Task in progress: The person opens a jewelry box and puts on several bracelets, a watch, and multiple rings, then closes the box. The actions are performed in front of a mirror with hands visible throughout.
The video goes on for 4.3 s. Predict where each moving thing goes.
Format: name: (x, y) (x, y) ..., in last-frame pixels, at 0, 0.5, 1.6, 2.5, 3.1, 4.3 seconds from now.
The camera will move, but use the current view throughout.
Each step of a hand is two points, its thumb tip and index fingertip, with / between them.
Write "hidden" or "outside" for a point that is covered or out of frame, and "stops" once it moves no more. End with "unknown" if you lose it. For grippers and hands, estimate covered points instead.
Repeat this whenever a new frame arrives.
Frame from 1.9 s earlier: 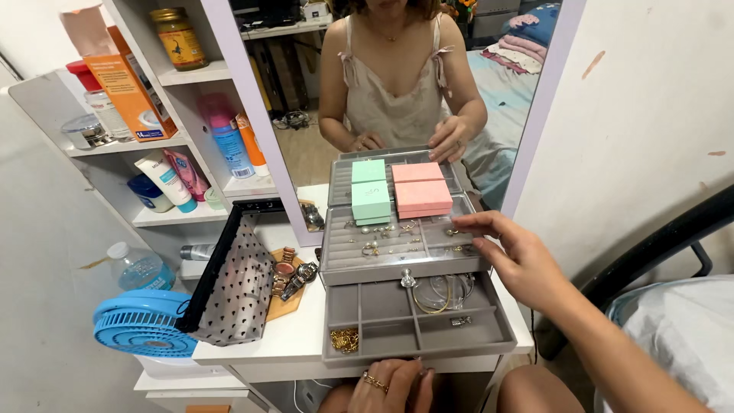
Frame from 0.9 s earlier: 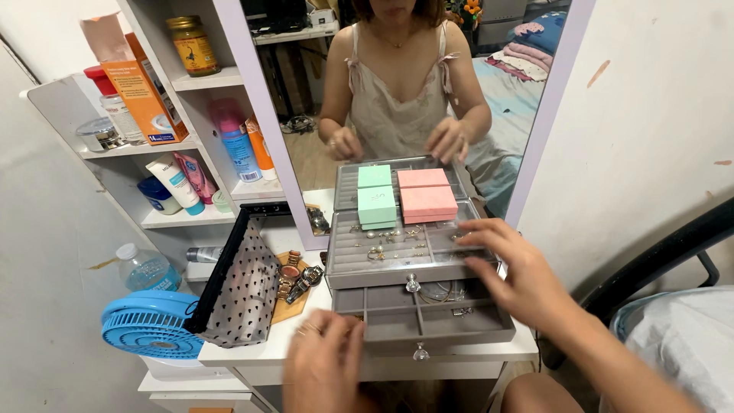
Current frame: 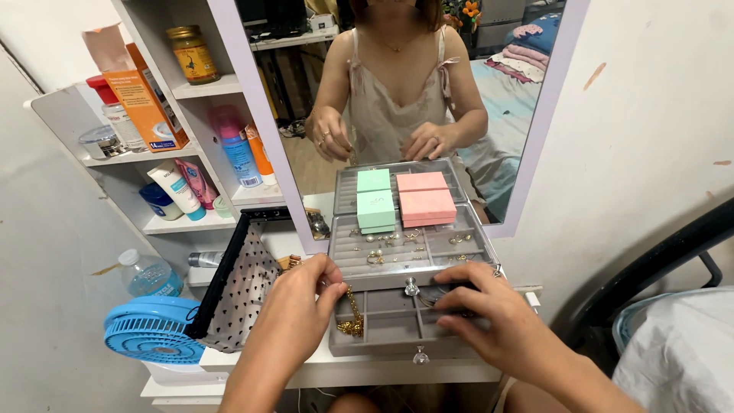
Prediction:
grey jewelry drawer with dividers: (413, 319) (413, 319) (413, 319) (415, 292) stops
gold chain bracelet: (352, 319) (357, 300) (348, 321) hidden hidden hidden
left hand: (342, 287)/(332, 280) (335, 243)/(334, 240) (370, 310)/(365, 303) (390, 305)/(388, 275) (422, 234)/(427, 193) (427, 225)/(422, 184)
right hand: (444, 326)/(446, 310) (453, 307)/(453, 295) (396, 330)/(373, 321) (438, 225)/(433, 186) (437, 242)/(447, 208) (449, 236)/(447, 200)

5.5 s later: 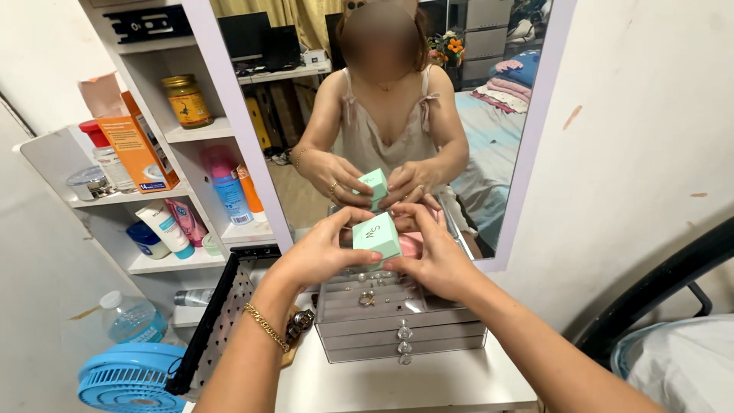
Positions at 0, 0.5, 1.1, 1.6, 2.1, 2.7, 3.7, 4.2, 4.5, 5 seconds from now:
mint green gift box: (375, 239) (364, 245) (359, 256) stops
grey undivided jewelry drawer: (404, 351) (404, 351) (404, 345) (414, 374) (417, 371) (423, 373) (421, 381) stops
tan wooden bead bracelet: hidden hidden hidden (382, 386) (402, 388) (357, 396) (400, 386) (386, 400) stops
dark multicolored bead bracelet: hidden hidden hidden (448, 378) (448, 378) (448, 378) (405, 376) (397, 378) (402, 390) (402, 390)
gold hinged bangle: hidden hidden hidden (450, 343) (450, 343) (450, 343) (443, 345) (449, 360) (449, 354) (448, 323)
left hand: (378, 262)/(372, 220) (369, 264)/(358, 219) (328, 286)/(320, 270) (333, 339)/(328, 330) (404, 370)/(394, 367) (430, 377)/(420, 362) (390, 362)/(380, 358) (375, 377)/(366, 374) (406, 354)/(403, 340) (435, 308)/(437, 308)
right hand: (386, 268)/(394, 211) (425, 357)/(425, 351) (402, 363)/(420, 367) outside/(427, 399) outside/(432, 400) outside (463, 358)/(454, 342) (460, 365)/(462, 360) (472, 357)/(467, 362) (477, 308)/(471, 320)

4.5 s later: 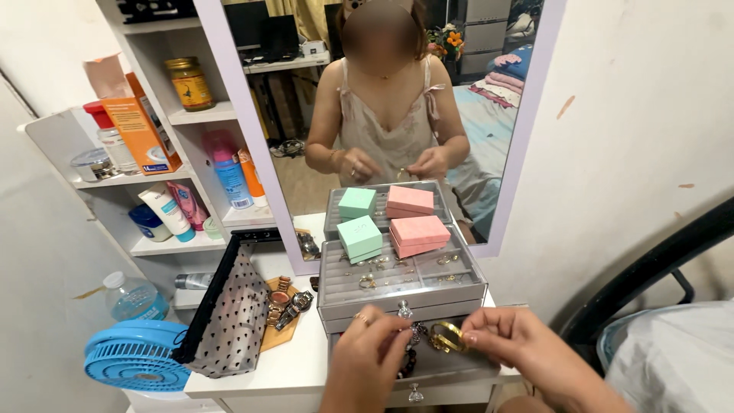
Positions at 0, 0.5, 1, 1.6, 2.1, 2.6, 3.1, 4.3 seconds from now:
grey undivided jewelry drawer: (417, 360) (417, 360) (416, 358) (461, 336) stops
gold hinged bangle: (447, 337) (446, 307) (410, 268) (418, 278) (431, 266) (396, 263) (395, 289) (409, 303)
left hand: (406, 334)/(404, 322) (435, 290)/(436, 292) (401, 257)/(408, 262) (404, 264)/(418, 268) (400, 251)/(423, 273) (445, 206)/(436, 209) (439, 199)/(433, 197) (455, 264)/(456, 259)
right hand: (469, 339)/(464, 345) (474, 292)/(468, 303) (438, 389)/(446, 384) (449, 295)/(436, 267) (462, 254)/(454, 257) (399, 264)/(408, 266) (426, 301)/(423, 293) (429, 317)/(391, 303)

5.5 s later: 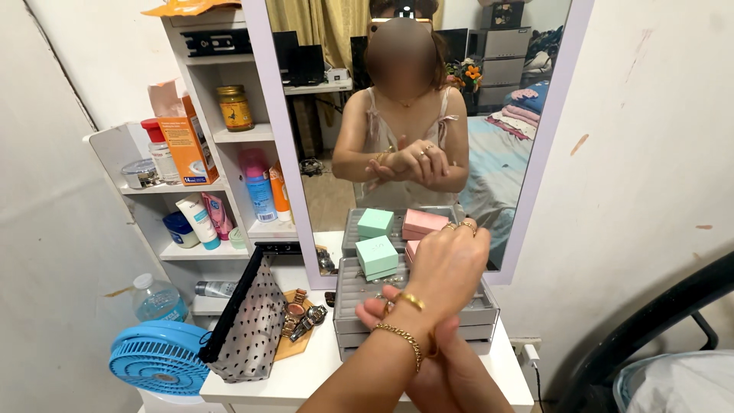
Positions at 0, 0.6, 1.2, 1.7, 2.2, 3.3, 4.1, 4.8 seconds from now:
gold hinged bangle: (412, 302) (407, 317) (406, 318) (406, 316) (410, 322) (419, 275) (399, 276) (436, 278)
left hand: (470, 253)/(474, 249) (482, 260)/(474, 258) (479, 268)/(470, 264) (471, 274)/(461, 268) (460, 278)/(461, 271) (484, 224)/(477, 226) (480, 249)/(482, 243) (478, 252)/(479, 244)
right hand: (458, 313)/(388, 298) (441, 334)/(397, 301) (429, 332)/(395, 305) (436, 319)/(387, 302) (433, 320)/(386, 316) (435, 285)/(442, 295) (407, 282)/(366, 274) (451, 294)/(380, 245)

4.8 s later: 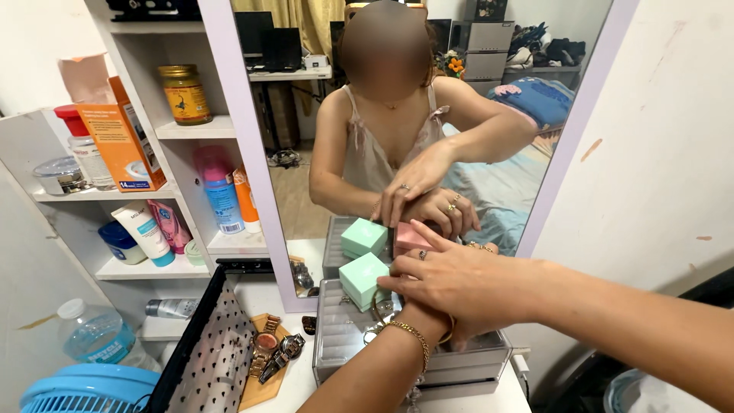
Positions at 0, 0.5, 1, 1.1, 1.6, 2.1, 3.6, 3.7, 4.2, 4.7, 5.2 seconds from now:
gold hinged bangle: (445, 327) (423, 339) (418, 326) (418, 328) (421, 315) (417, 319) (425, 325) (425, 322) (425, 316) (428, 319) (427, 337)
left hand: (483, 282)/(485, 272) (481, 282)/(483, 269) (482, 284)/(484, 268) (482, 284)/(484, 269) (481, 285)/(484, 268) (483, 287)/(487, 266) (488, 288)/(493, 261) (488, 288)/(493, 260) (494, 286)/(499, 256) (498, 292)/(504, 259) (484, 314)/(487, 288)
right hand: (462, 346)/(376, 283) (459, 373)/(381, 324) (446, 361)/(381, 311) (444, 362)/(379, 313) (442, 351)/(384, 308) (435, 335)/(391, 314) (443, 349)/(401, 317) (441, 350)/(397, 317) (437, 329)/(402, 315) (441, 347)/(407, 317) (436, 367)/(400, 326)

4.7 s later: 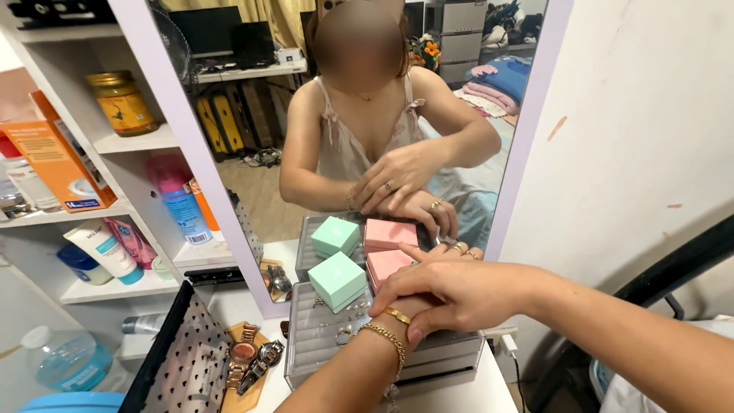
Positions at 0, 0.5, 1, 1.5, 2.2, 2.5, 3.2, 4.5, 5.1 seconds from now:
gold hinged bangle: (396, 315) (396, 335) (380, 332) (386, 315) (376, 324) (382, 322) (377, 325) (389, 314) (384, 325)
left hand: (472, 278)/(477, 244) (459, 301)/(462, 275) (457, 287)/(458, 268) (459, 285)/(459, 280) (462, 282)/(460, 276) (461, 283)/(460, 276) (457, 286)/(457, 279) (491, 304)/(494, 263) (470, 295)/(475, 268)
right hand: (410, 342)/(374, 315) (406, 364)/(367, 326) (386, 344)/(370, 320) (400, 319)/(399, 305) (393, 324)/(392, 318) (391, 325)/(389, 318) (386, 327)/(386, 312) (411, 345)/(382, 304) (404, 355)/(366, 320)

